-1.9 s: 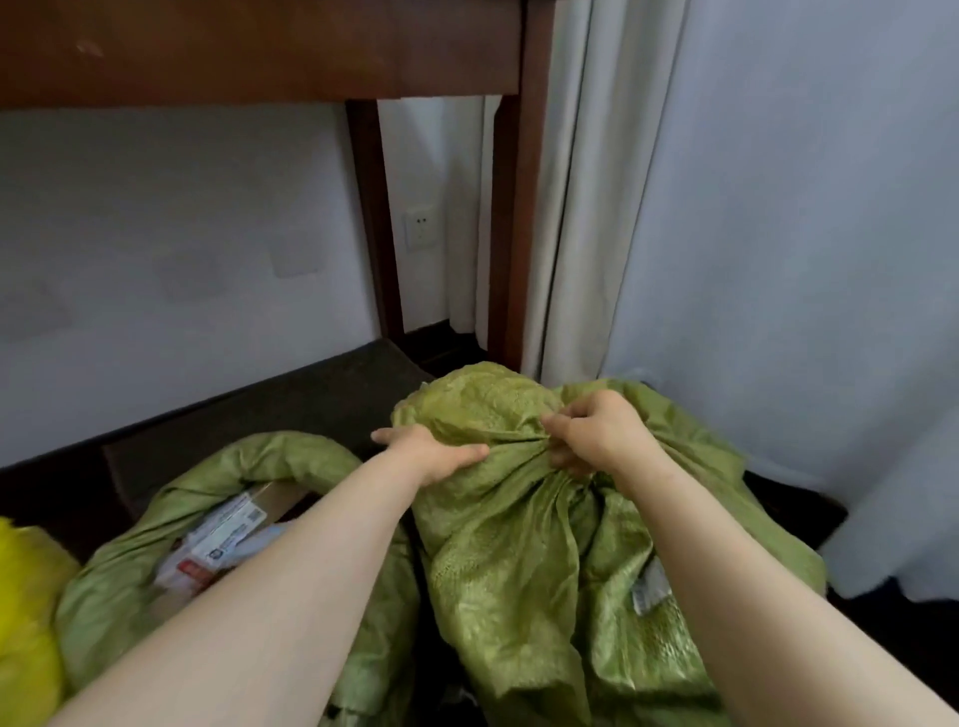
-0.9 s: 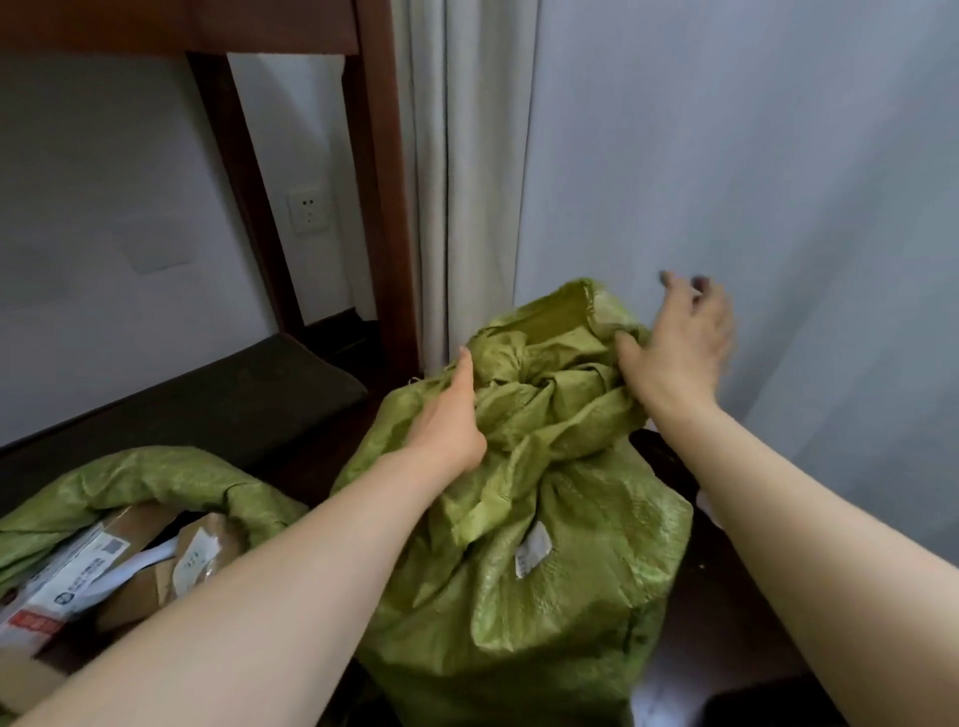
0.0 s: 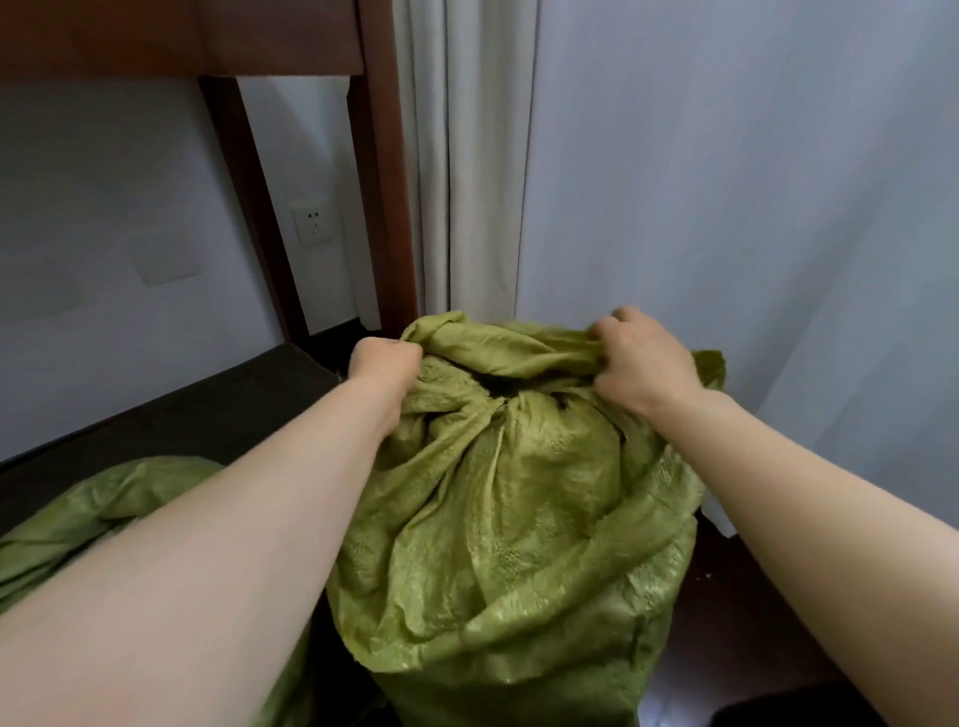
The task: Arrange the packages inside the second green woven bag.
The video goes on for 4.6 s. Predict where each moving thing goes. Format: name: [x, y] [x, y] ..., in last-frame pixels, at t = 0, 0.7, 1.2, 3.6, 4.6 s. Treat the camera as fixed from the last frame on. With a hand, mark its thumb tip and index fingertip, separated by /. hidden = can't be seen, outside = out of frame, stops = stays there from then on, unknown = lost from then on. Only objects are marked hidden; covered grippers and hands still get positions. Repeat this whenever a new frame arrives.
green woven bag: [517, 517] [510, 526] [499, 526] [485, 512] [515, 456]
left hand: [415, 363]/[425, 360] [476, 348]/[507, 286] [454, 324]/[434, 339] [329, 391]/[301, 398] [491, 479]/[490, 404]
right hand: [605, 363]/[590, 334] [504, 338]/[493, 362] [511, 429]/[530, 301] [577, 437]/[562, 424] [614, 380]/[603, 379]

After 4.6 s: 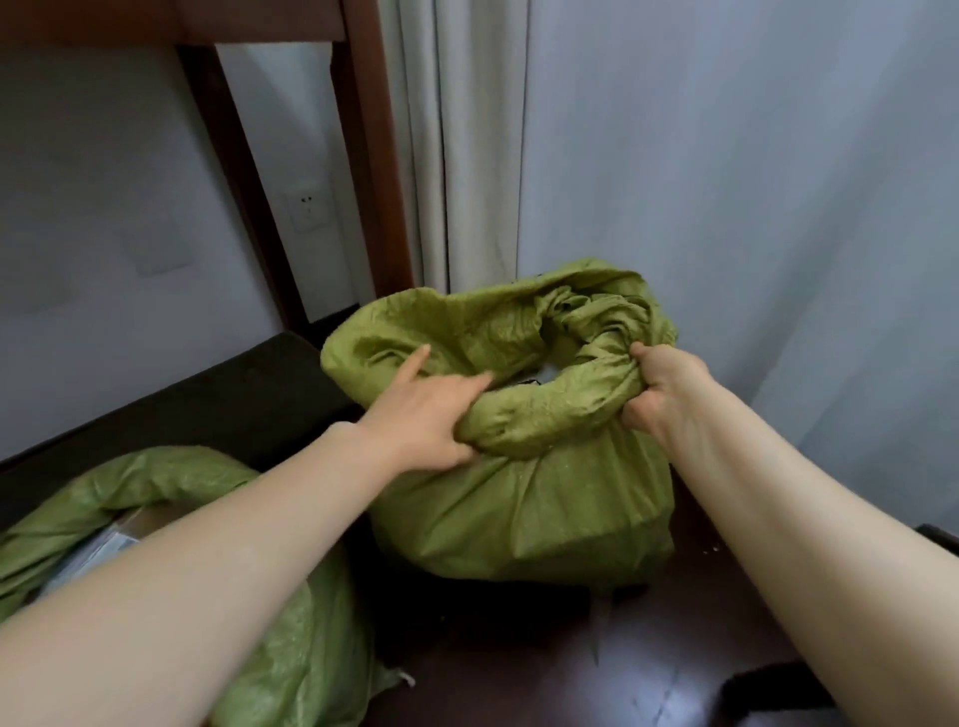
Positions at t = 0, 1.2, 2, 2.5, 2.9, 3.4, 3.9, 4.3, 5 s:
green woven bag: [517, 435] [508, 502] [556, 514] [551, 494] [524, 491] [513, 501] [499, 501] [533, 509] [522, 530]
left hand: [493, 458]/[490, 382] [497, 277]/[474, 330] [447, 399]/[435, 422] [400, 381]/[409, 374] [380, 381]/[354, 383] [538, 443]/[545, 461] [534, 401]/[580, 315] [587, 340]/[543, 360] [498, 371]/[480, 381]
right hand: [617, 354]/[606, 354] [485, 341]/[497, 252] [592, 324]/[606, 330] [550, 427]/[527, 424] [574, 423]/[644, 414] [565, 414]/[580, 416] [611, 405]/[602, 395] [687, 382]/[671, 381] [556, 352]/[560, 385]

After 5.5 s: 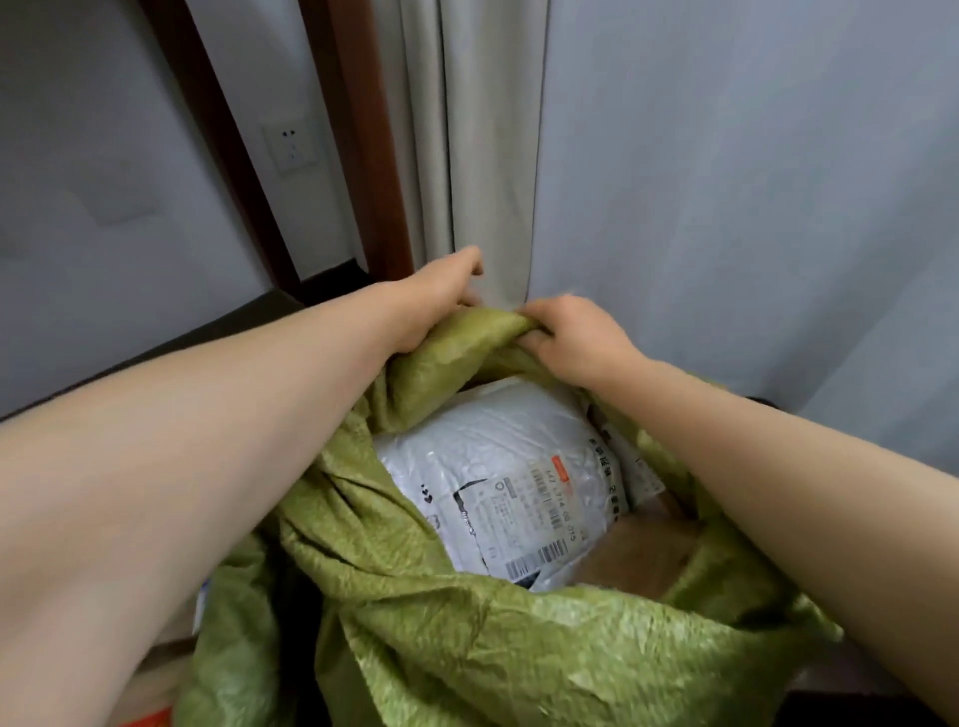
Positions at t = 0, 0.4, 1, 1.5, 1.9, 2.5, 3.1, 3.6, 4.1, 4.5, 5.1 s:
green woven bag: [532, 577] [576, 559] [566, 536] [524, 543] [532, 559] [502, 513] [501, 511] [513, 500] [494, 495] [505, 510] [485, 526]
left hand: [488, 265]/[488, 303] [403, 411]/[442, 345] [388, 364]/[417, 348] [369, 369]/[354, 364] [504, 594]/[534, 506] [464, 545]/[463, 431] [416, 564]/[466, 467] [618, 575]/[619, 460] [572, 379]/[567, 366] [568, 335]/[542, 333] [528, 300]/[497, 313]
right hand: [514, 332]/[514, 330] [599, 323]/[618, 323] [457, 480]/[489, 440] [539, 517]/[472, 468] [608, 614]/[569, 501] [573, 483]/[551, 464] [604, 460]/[639, 466] [683, 459]/[667, 453] [642, 385]/[634, 386] [659, 411]/[644, 415] [629, 365]/[622, 355]

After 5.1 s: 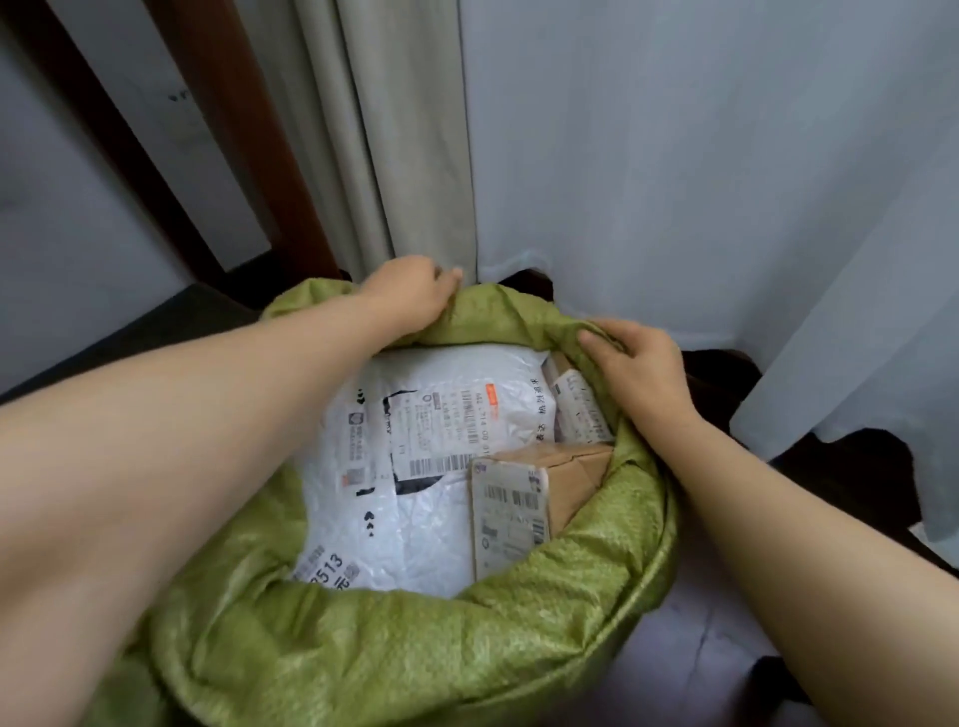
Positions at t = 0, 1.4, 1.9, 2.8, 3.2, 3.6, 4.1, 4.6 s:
green woven bag: [435, 532] [439, 535] [445, 529] [463, 569] [445, 545] [429, 520] [422, 520] [426, 513]
left hand: [460, 265]/[429, 285] [250, 556]/[269, 490] [209, 445]/[225, 450] [287, 482]/[250, 493] [234, 457]/[235, 473] [223, 438]/[238, 439] [356, 547]/[397, 510] [412, 640]/[388, 619]
right hand: [581, 330]/[574, 319] [544, 408]/[604, 332] [180, 659]/[240, 607] [273, 378]/[292, 383] [195, 414]/[282, 395] [393, 550]/[341, 531] [452, 524]/[464, 461] [601, 474]/[580, 444]

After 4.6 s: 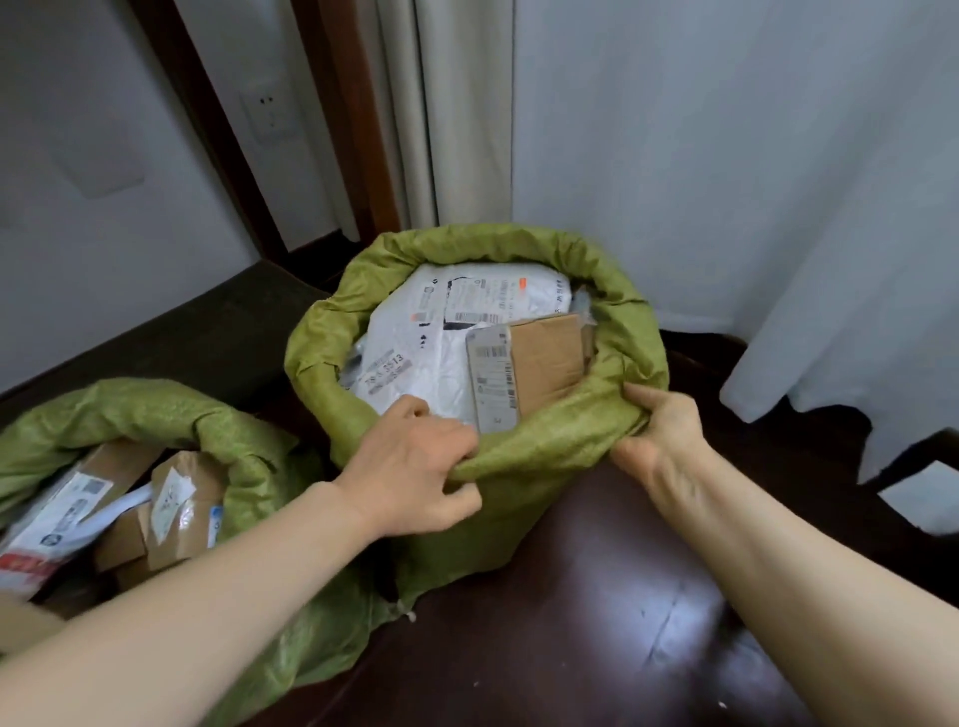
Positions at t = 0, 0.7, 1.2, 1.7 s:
green woven bag: [479, 412] [459, 408] [484, 439] [458, 425]
left hand: [473, 484]/[455, 473] [575, 349]/[562, 353] [544, 249]/[516, 270] [489, 336]/[465, 293]
right hand: [611, 396]/[596, 377] [600, 306]/[598, 316] [606, 311]/[580, 335] [582, 333]/[592, 287]

